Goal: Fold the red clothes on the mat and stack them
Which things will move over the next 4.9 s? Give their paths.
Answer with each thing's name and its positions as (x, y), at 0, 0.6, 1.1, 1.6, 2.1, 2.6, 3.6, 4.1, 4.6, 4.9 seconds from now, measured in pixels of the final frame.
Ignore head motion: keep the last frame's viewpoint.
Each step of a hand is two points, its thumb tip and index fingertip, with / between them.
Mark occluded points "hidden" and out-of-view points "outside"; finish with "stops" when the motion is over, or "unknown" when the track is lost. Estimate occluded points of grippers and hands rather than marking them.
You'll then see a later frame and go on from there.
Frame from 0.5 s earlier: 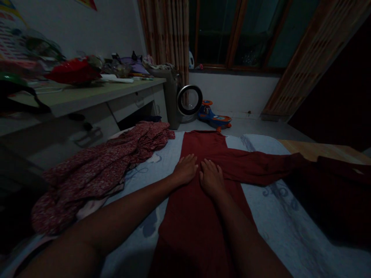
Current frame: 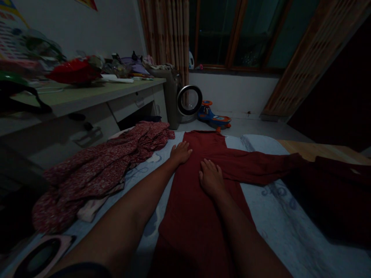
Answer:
left hand: (192, 150)/(190, 144) (195, 176)/(192, 165) (192, 181)/(192, 167) (196, 187)/(193, 173) (196, 188)/(193, 173) (196, 188)/(194, 174) (204, 222)/(201, 198) stops
right hand: (201, 172)/(201, 162) (201, 172)/(201, 162) (201, 172)/(201, 161) (198, 173)/(200, 163) (199, 173)/(196, 163) (207, 169)/(214, 161) (207, 193)/(212, 178) (209, 199)/(207, 185) (220, 193)/(215, 183) (205, 221)/(202, 199)

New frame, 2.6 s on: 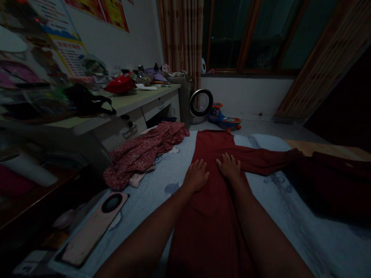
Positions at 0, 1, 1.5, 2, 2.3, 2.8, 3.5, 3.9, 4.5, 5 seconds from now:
left hand: (209, 173)/(206, 163) (214, 195)/(212, 179) (214, 194)/(211, 180) (214, 195)/(212, 179) (213, 194)/(212, 179) (213, 194)/(211, 179) (207, 209)/(201, 190) (207, 209)/(200, 190) (236, 244)/(240, 226) (236, 245)/(246, 238)
right hand: (218, 160)/(223, 155) (217, 177)/(221, 168) (219, 181)/(217, 172) (227, 178)/(224, 171) (216, 194)/(213, 181) (226, 190)/(231, 179) (211, 214)/(214, 193) (237, 205)/(234, 188) (243, 239)/(243, 213) (247, 218)/(237, 202)

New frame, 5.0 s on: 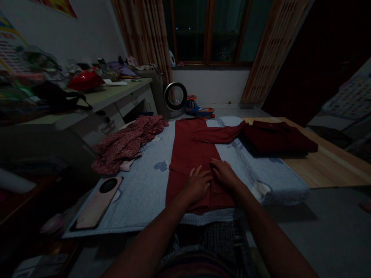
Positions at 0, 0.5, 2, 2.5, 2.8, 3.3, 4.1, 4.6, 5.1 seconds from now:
left hand: (209, 184)/(215, 179) (204, 178)/(210, 166) (181, 161)/(183, 161) (182, 160)/(183, 161) (164, 153)/(166, 156) (182, 164)/(182, 157) (182, 165)/(182, 157) (177, 168)/(178, 168) (177, 169)/(180, 165)
right hand: (215, 169)/(209, 162) (212, 169)/(219, 155) (191, 163)/(189, 165) (195, 164)/(189, 163) (194, 164)/(189, 163) (188, 166)/(187, 165) (195, 177)/(188, 173) (186, 177)/(181, 174) (188, 174)/(187, 175)

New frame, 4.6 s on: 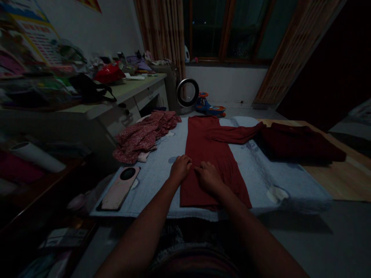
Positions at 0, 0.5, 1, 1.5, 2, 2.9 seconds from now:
left hand: (191, 164)/(192, 163) (190, 164)/(193, 161) (190, 163)/(191, 162) (192, 163)/(193, 160) (191, 163)/(193, 160) (200, 166)/(199, 157)
right hand: (200, 173)/(194, 170) (202, 170)/(200, 171) (202, 173)/(198, 172) (197, 168)/(192, 164) (209, 178)/(202, 172) (207, 170)/(203, 160)

